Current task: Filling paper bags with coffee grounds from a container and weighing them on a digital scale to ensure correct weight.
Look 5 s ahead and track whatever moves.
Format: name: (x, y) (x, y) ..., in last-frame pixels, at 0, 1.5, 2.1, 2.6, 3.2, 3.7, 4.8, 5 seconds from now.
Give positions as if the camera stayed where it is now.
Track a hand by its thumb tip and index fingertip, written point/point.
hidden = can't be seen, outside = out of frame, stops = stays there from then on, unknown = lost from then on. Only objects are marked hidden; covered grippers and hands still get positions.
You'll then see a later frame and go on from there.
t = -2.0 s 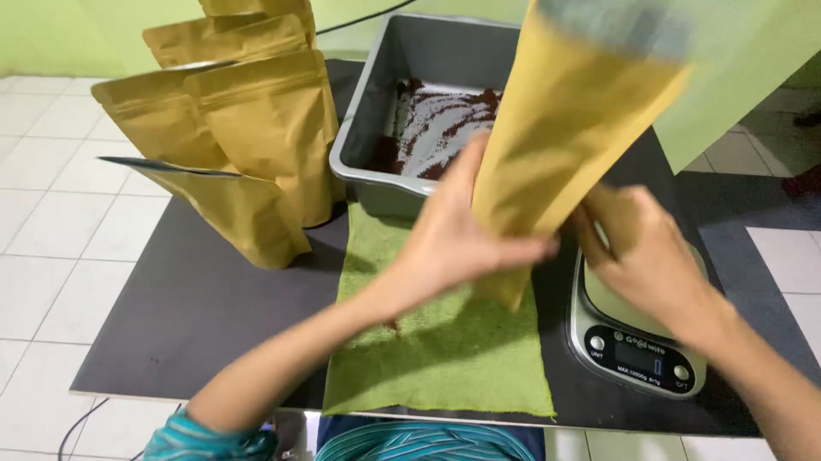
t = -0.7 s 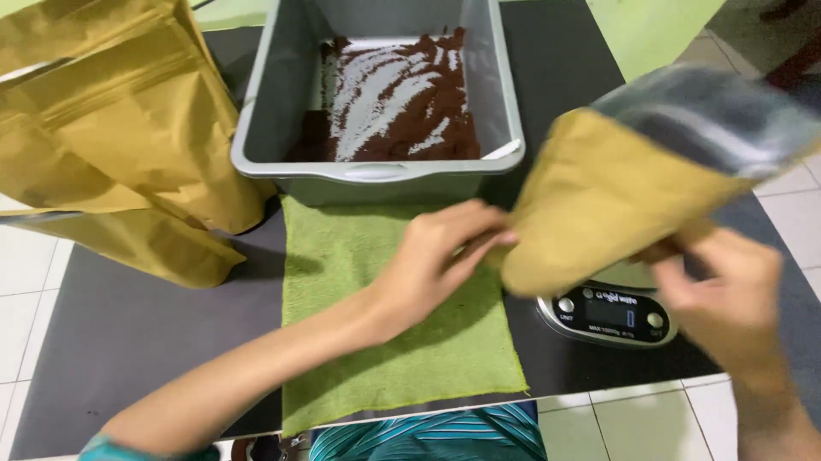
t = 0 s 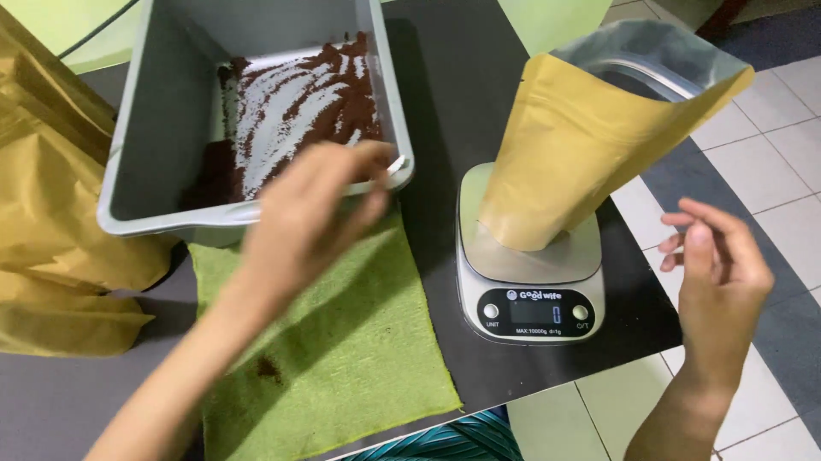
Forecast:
yellow-brown paper pouch: (597, 141) (621, 141) outside (261, 16) (274, 18) (301, 50) (318, 63) (315, 63)
white plastic spoon: (396, 164) (396, 164) hidden hidden hidden outside (368, 26) (378, 19)
left hand: (382, 184)/(388, 159) (408, 255)/(395, 220) (378, 142)/outside (294, 98)/outside (297, 83)/outside (291, 142)/(225, 12) (301, 156)/(253, 31) (301, 154)/(247, 32)
right hand: (702, 224)/(683, 206) (640, 199)/(654, 192) (368, 123)/(384, 128) (360, 129)/(375, 155) (400, 157)/(411, 153) outside (343, 16)/(339, 15) (380, 5)/(370, 5)

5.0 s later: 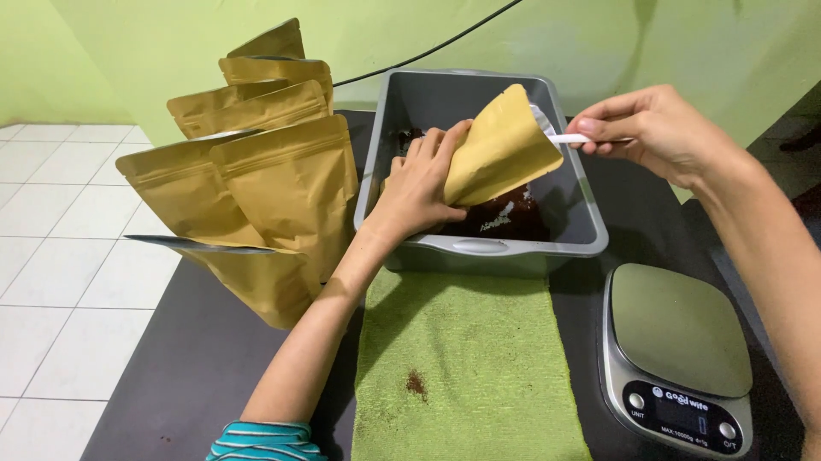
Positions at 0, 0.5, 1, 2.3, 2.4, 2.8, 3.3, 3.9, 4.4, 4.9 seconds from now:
yellow-brown paper pouch: (490, 154) (470, 135) (471, 128) (583, 278) (660, 262) (748, 265) (738, 272) (738, 272) (738, 270) (667, 277)
white plastic spoon: (564, 138) (621, 115) (606, 145) hidden hidden (587, 250) stops
left hand: (464, 218)/(468, 126) (465, 198)/(441, 111) (466, 187)/(431, 94) (536, 317)/(531, 287) (587, 304)/(584, 279) (704, 275)/(694, 271) (544, 359)/(556, 374) (533, 402)/(510, 399) (534, 406)/(512, 409) (455, 396)/(460, 383)
right hand: (581, 132)/(569, 130) (646, 108)/(635, 106) (643, 149)/(634, 138) (611, 345)/(596, 332) (665, 340)/(659, 326) (750, 321)/(742, 314) (796, 361)/(776, 344) (780, 364)/(758, 352) (743, 336)/(755, 312) (665, 354)/(672, 324)

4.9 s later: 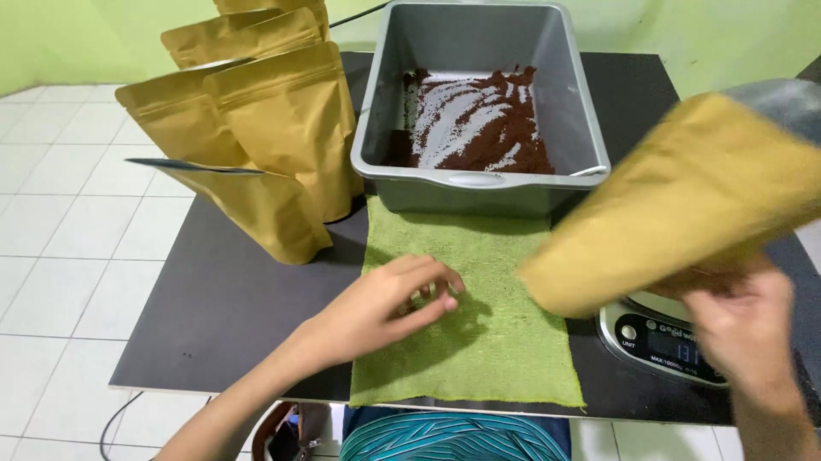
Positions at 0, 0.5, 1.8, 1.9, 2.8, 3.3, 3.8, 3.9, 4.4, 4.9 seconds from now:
yellow-brown paper pouch: (680, 205) (540, 255) (524, 267) (524, 269) (521, 263) stops
left hand: (453, 305)/(459, 296) (504, 330)/(497, 217) (511, 289)/(510, 259) (512, 291)/(515, 253) (505, 286)/(514, 242) (538, 236)/(490, 247) (543, 233)/(534, 235) (544, 235)/(539, 230) (545, 236)/(531, 237) (532, 228)/(507, 229)
right hand: (670, 281)/(681, 250) (524, 315)/(540, 254) (506, 298)/(528, 248) (509, 294)/(527, 255) (573, 235)/(582, 228) (581, 242)/(580, 224) (558, 242)/(559, 226) (558, 242)/(562, 229) (556, 243)/(562, 235) (571, 232)/(580, 225)

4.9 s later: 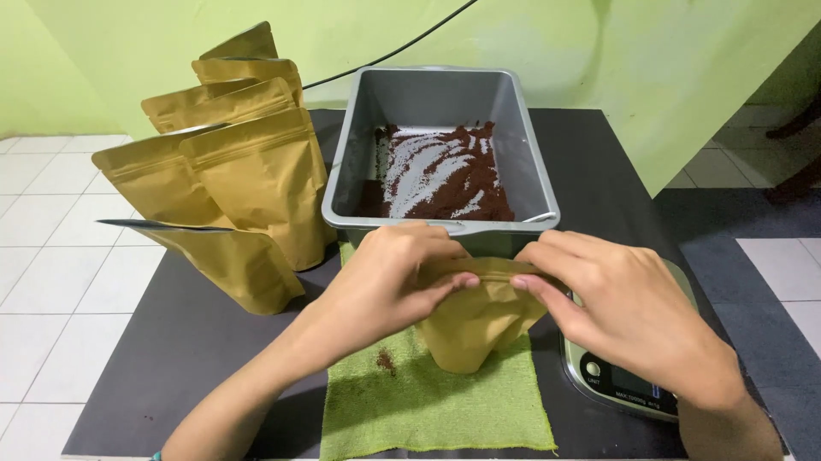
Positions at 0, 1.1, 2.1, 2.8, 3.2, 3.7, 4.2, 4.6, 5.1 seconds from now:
yellow-brown paper pouch: (475, 314) (475, 309) (480, 316) (480, 312) (483, 316) (485, 308) (485, 321) (465, 335) outside
left hand: (481, 283)/(459, 283) (462, 290)/(441, 279) (481, 278)/(444, 288) (471, 284)/(458, 279) (470, 307)/(448, 276) (449, 280)/(436, 273) (480, 288)/(468, 286) (433, 284)/(442, 273) (103, 296)/(111, 284)
right hand: (521, 283)/(529, 276) (540, 284)/(553, 275) (500, 282)/(517, 282) (525, 291)/(540, 283) (495, 286)/(509, 280) (540, 286)/(555, 283) (510, 298)/(524, 286) (518, 302)/(529, 296) (218, 292)/(243, 283)

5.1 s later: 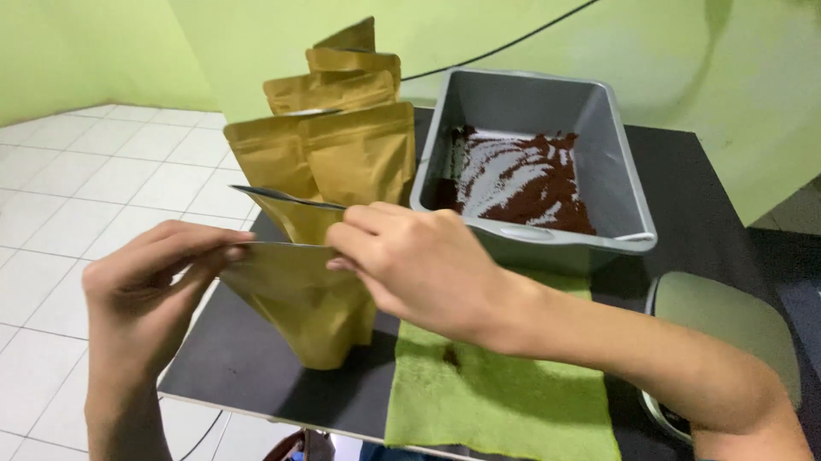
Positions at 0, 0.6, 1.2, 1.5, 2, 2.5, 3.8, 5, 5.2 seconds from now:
yellow-brown paper pouch: (308, 301) (283, 268) (300, 235) stops
yellow-brown paper pouch: (363, 156) (363, 156) (363, 156) (362, 156) (361, 136) (589, 156) (605, 340) (654, 320) (658, 323)
yellow-brown paper pouch: (301, 218) (301, 218) (361, 217) stops
left hand: (236, 251)/(244, 241) (323, 349)/(243, 268) (332, 305)/(265, 238) (322, 319)/(229, 256) (356, 336)/(328, 275) (421, 210)/(428, 176) (630, 315)/(605, 306) (624, 370)/(689, 272) (669, 356)/(673, 242)
right hand: (332, 262)/(353, 256) (405, 213)/(388, 159) (383, 241)/(376, 230) (408, 140)/(399, 137) (434, 89)/(405, 84) (729, 116)/(725, 89) (648, 329)/(631, 313) (694, 294)/(684, 296) (680, 318)/(673, 296)

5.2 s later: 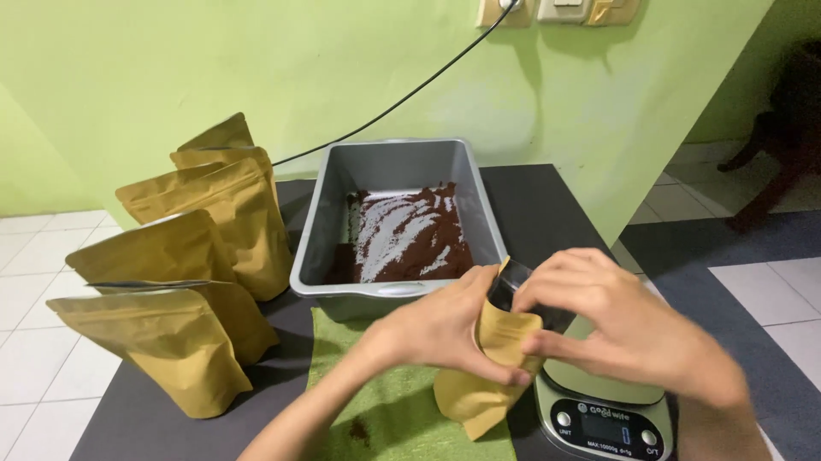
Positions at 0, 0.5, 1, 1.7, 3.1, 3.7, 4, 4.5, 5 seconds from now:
yellow-brown paper pouch: (494, 359) (537, 326) (533, 309) (453, 130) (429, 125) (423, 138) (418, 130) (463, 133) (448, 131)
left hand: (521, 383)/(518, 273) (544, 395)/(507, 243) (527, 347)/(525, 296) (470, 130)/(435, 105) (428, 185)/(410, 146) (442, 191)/(396, 125) (436, 192)/(388, 132) (444, 189)/(399, 127) (446, 191)/(403, 130)
right hand: (517, 347)/(520, 325) (539, 279)/(553, 299) (616, 233)/(602, 224) (508, 153)/(479, 152) (430, 106)/(464, 42) (397, 112)/(438, 63) (387, 119)/(431, 61) (449, 98)/(488, 71) (446, 102)/(484, 70)

